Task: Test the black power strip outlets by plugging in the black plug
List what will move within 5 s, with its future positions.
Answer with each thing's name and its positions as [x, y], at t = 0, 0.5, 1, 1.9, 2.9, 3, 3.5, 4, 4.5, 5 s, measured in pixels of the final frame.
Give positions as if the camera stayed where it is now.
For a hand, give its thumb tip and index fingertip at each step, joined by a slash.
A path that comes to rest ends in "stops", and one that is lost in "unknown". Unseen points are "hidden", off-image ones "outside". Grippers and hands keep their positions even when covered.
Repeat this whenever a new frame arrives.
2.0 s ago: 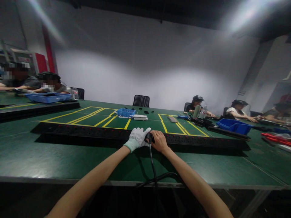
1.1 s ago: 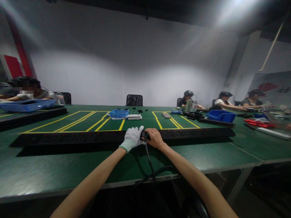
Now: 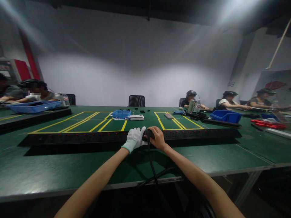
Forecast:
long black power strip: [136, 136] [137, 136] [139, 136] [141, 136] [142, 136] [141, 136] [142, 135] [140, 136] stops
black plug with cord: [148, 133] [151, 131] [156, 129] [155, 130] [150, 133] stops
right hand: [148, 135]/[148, 129] [149, 132]/[151, 128] [154, 129]/[157, 126] [151, 131]/[152, 129] [150, 134]/[150, 130] [150, 135]/[150, 130] [149, 137]/[146, 127] [149, 137]/[148, 127] [149, 139]/[149, 130] [149, 137]/[151, 128]

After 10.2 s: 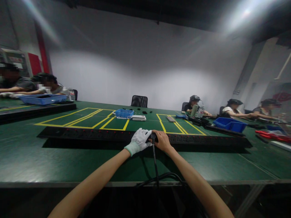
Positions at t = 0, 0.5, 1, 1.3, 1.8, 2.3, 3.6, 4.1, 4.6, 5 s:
long black power strip: [143, 138] [143, 138] [142, 138] [142, 138] [141, 138] [142, 137] [144, 138] [144, 137] [150, 138] [151, 138]
black plug with cord: [153, 137] [153, 137] [153, 137] [154, 137] [154, 137] [161, 130] [145, 137] [146, 137] [154, 137] [155, 137]
left hand: [151, 143]/[152, 131] [151, 143]/[152, 131] [152, 143]/[151, 131] [150, 146]/[146, 134] [147, 146]/[144, 133] [147, 145]/[143, 133] [146, 143]/[142, 133] [146, 145]/[145, 130] [149, 146]/[149, 131] [149, 145]/[146, 133]
right hand: [152, 139]/[152, 132] [152, 139]/[152, 132] [152, 139]/[152, 134] [151, 139]/[152, 134] [152, 138]/[152, 133] [157, 132]/[159, 126] [145, 144]/[146, 132] [150, 144]/[149, 132] [159, 144]/[157, 132] [159, 143]/[157, 132]

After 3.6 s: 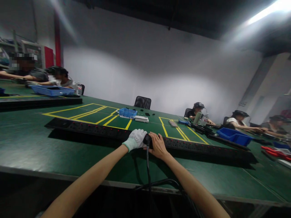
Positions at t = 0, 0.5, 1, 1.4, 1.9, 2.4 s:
long black power strip: [146, 139] [146, 138] [152, 141] stops
black plug with cord: [148, 139] [148, 139] [157, 140] stops
left hand: [148, 145]/[145, 134] [148, 147]/[148, 132] [151, 148]/[151, 133] [150, 147]/[149, 135] [152, 147]/[149, 135] [153, 147]/[156, 134]
right hand: [146, 146]/[149, 134] [152, 147]/[152, 134] [161, 148]/[160, 136] [160, 147]/[160, 135] [154, 146]/[155, 133] [155, 142]/[157, 135]

